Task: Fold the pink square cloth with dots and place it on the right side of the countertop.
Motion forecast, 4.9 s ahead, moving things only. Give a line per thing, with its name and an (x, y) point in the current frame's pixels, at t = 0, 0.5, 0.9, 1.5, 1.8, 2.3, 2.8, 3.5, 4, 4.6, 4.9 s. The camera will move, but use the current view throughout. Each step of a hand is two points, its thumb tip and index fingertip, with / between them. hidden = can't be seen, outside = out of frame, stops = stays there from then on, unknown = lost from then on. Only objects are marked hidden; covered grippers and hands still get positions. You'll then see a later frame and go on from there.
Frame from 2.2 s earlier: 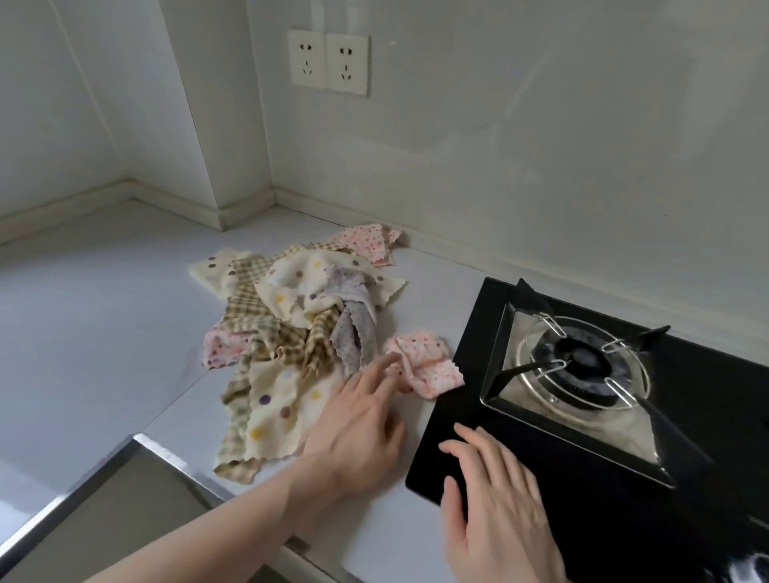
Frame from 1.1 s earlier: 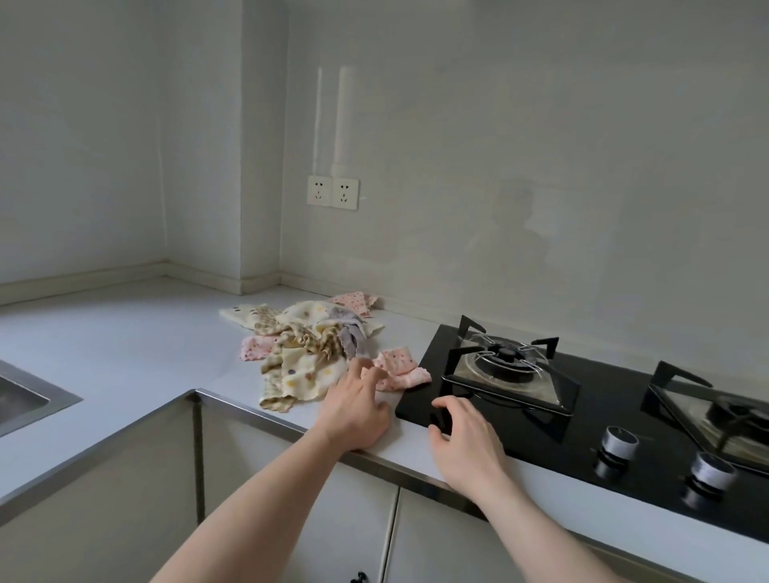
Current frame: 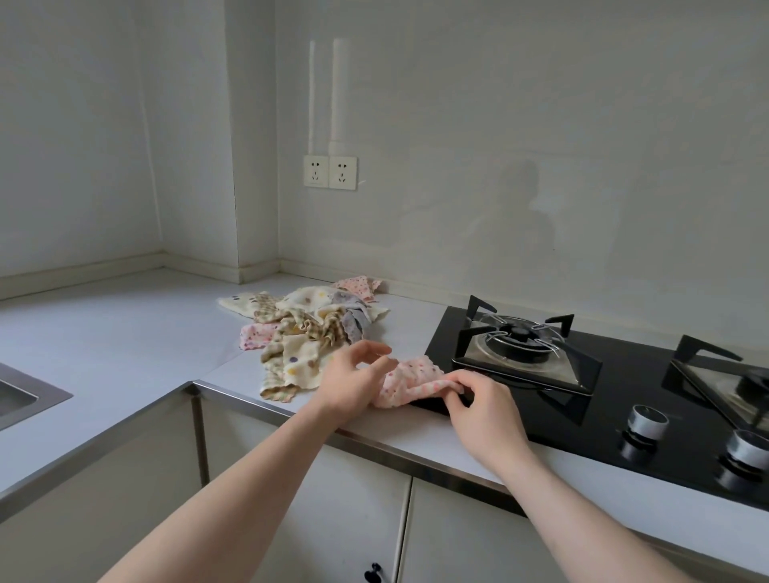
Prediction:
pink dotted cloth: (411, 381) (408, 353) (408, 398) (414, 401) (427, 394) (413, 391) (417, 381) (429, 370) (489, 315) (478, 420) (484, 368)
left hand: (393, 360)/(393, 350) (356, 337)/(352, 347) (357, 370)/(336, 327) (367, 361)/(364, 374) (371, 366)/(371, 365) (364, 347)/(365, 348) (369, 329)/(377, 323) (390, 222)/(392, 224) (416, 243)/(422, 243) (399, 383)/(400, 396) (403, 317)/(405, 328)
right hand: (450, 389)/(439, 392) (483, 377)/(469, 371) (475, 388)/(465, 382) (457, 384)/(453, 388) (482, 373)/(472, 370) (470, 380)/(475, 366) (467, 396)/(472, 366) (505, 285)/(508, 292) (588, 273)/(586, 278) (559, 416)/(561, 409) (576, 328)/(577, 329)

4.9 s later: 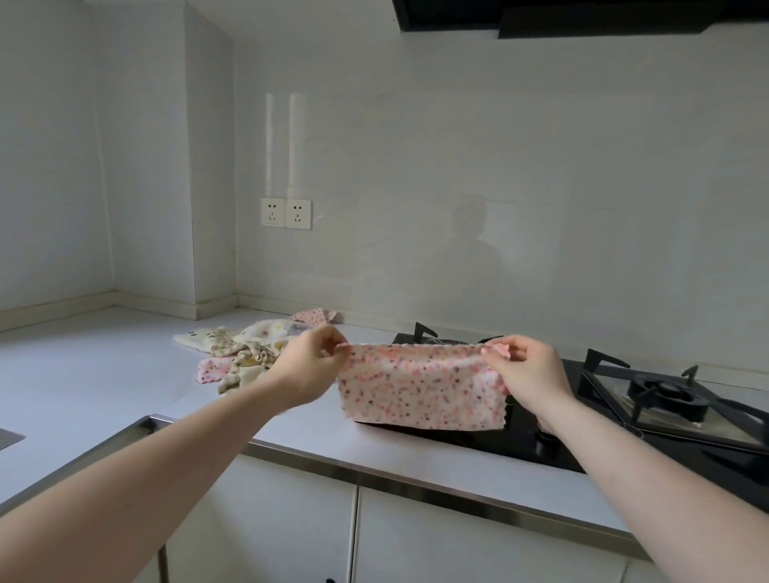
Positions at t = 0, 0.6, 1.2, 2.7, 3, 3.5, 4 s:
pink dotted cloth: (423, 386) (419, 337) (428, 354) (417, 428) (419, 427) (388, 426) (378, 425)
left hand: (345, 344)/(347, 354) (335, 278)/(347, 282) (350, 322)/(352, 333) (361, 400)/(349, 408) (359, 398)/(351, 407) (344, 392)/(349, 405) (346, 381)/(347, 399)
right hand: (484, 347)/(485, 347) (487, 280)/(489, 285) (498, 324)/(497, 332) (455, 410)/(468, 420) (468, 410)/(471, 411) (395, 383)/(395, 380) (387, 381)/(387, 371)

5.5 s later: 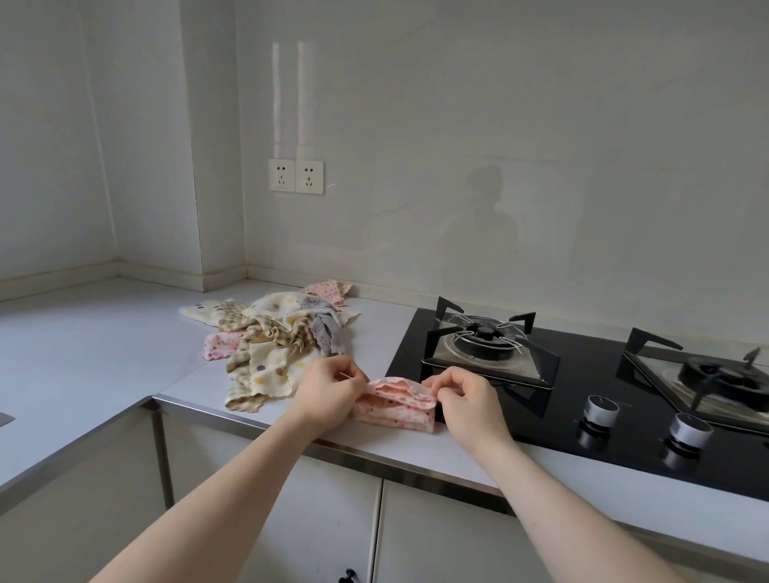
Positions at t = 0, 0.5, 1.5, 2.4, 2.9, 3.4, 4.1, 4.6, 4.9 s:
pink dotted cloth: (396, 404) (402, 407) (400, 404) (442, 202) outside outside outside outside outside
left hand: (360, 383)/(363, 392) (394, 383)/(355, 404) (366, 385)/(363, 392) (387, 239)/(380, 244) (752, 137)/(738, 151) outside outside outside outside
right hand: (449, 397)/(432, 401) (416, 386)/(423, 407) (424, 407)/(425, 405) (470, 273)/(472, 268) outside outside outside outside outside

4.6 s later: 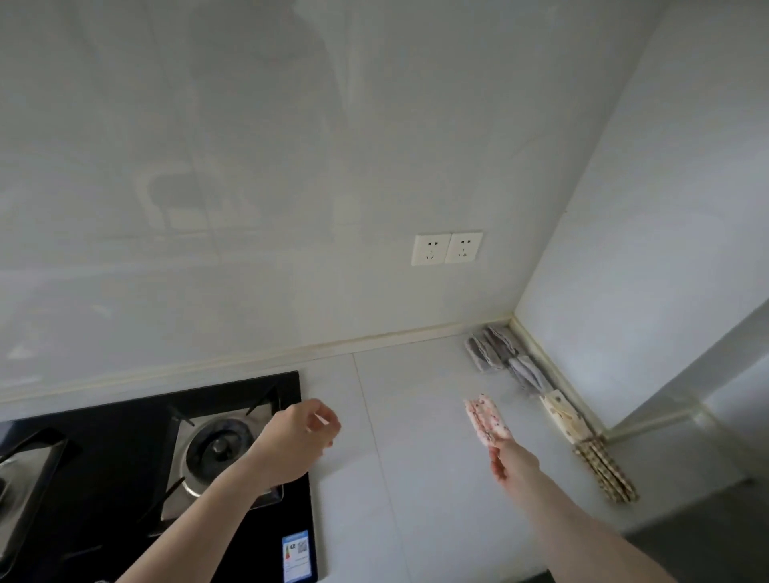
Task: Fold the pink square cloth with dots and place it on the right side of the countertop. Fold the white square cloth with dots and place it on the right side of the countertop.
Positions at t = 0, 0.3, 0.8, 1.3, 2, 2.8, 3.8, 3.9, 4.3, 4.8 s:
pink dotted cloth: (487, 421) (497, 402) (506, 382) (509, 387) hidden hidden hidden hidden hidden hidden
left hand: (335, 424)/(338, 427) (354, 409)/(359, 412) (352, 406)/(354, 405) (306, 455)/(314, 453) outside outside outside outside outside outside
right hand: (493, 440)/(491, 444) (503, 415)/(501, 415) (508, 405)/(507, 396) (452, 418)/(462, 415) outside outside outside outside outside outside

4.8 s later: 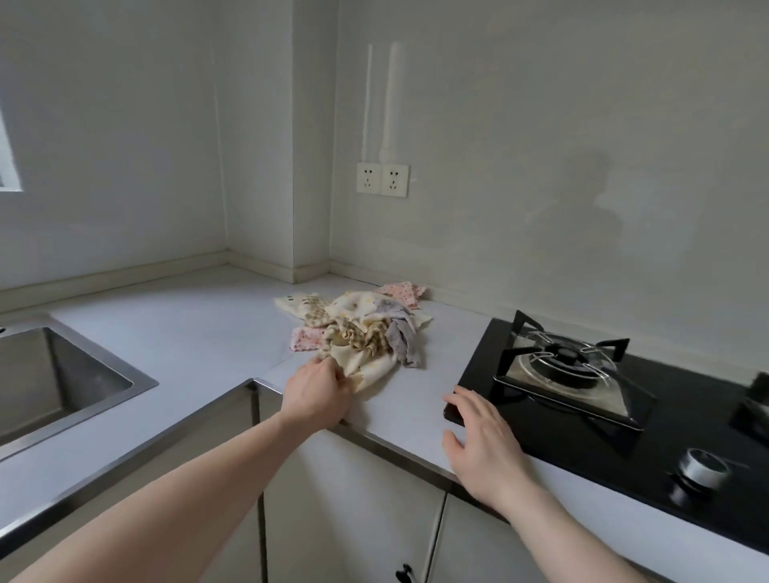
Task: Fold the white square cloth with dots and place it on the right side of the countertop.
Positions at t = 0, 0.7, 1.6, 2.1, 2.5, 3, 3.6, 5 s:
white polka-dot cloth: (363, 364) (385, 333) (452, 387) (471, 435) (418, 437) (500, 451) (488, 453) (528, 473)
left hand: (347, 376)/(341, 381) (386, 269)/(377, 274) (427, 274)/(419, 290) (460, 289)/(448, 320) (516, 320)/(479, 331) (469, 361)/(444, 373) (470, 341)/(442, 356) (459, 451)/(468, 444)
right hand: (447, 428)/(443, 393) (454, 435)/(457, 395) (522, 396)/(523, 403) (554, 439)/(556, 393) (469, 376)/(470, 375) (542, 400)/(543, 371) (564, 412)/(556, 413) (635, 484)/(617, 494)

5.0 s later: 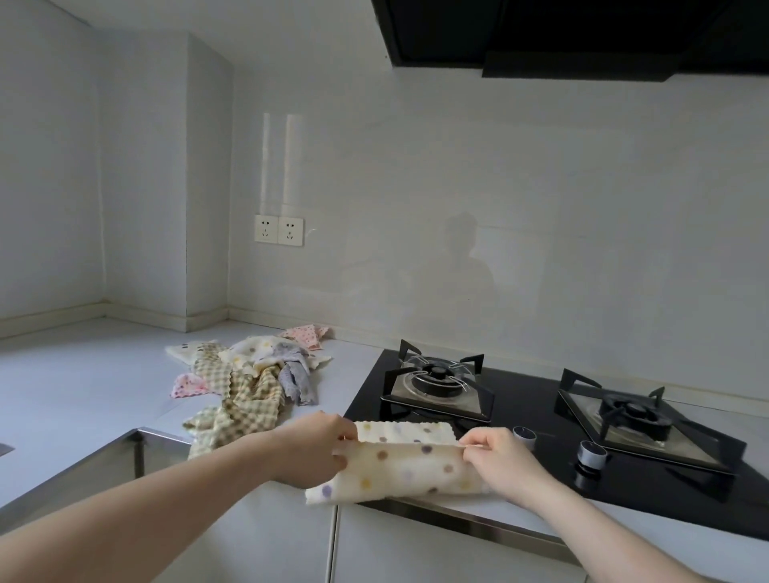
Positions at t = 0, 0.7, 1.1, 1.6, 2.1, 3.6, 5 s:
white polka-dot cloth: (399, 465) (393, 445) (390, 446) (389, 444) (392, 447) (364, 448) (360, 425)
left hand: (341, 455)/(350, 449) (346, 419)/(340, 404) (345, 406)/(340, 413) (335, 406)/(331, 420) (333, 407)/(331, 410) (336, 403)/(336, 414) (332, 408)/(340, 415)
right hand: (470, 454)/(459, 465) (449, 426)/(454, 406) (443, 415)/(447, 410) (447, 413)/(448, 428) (440, 414)/(446, 423) (372, 406)/(371, 399) (384, 390)/(384, 414)

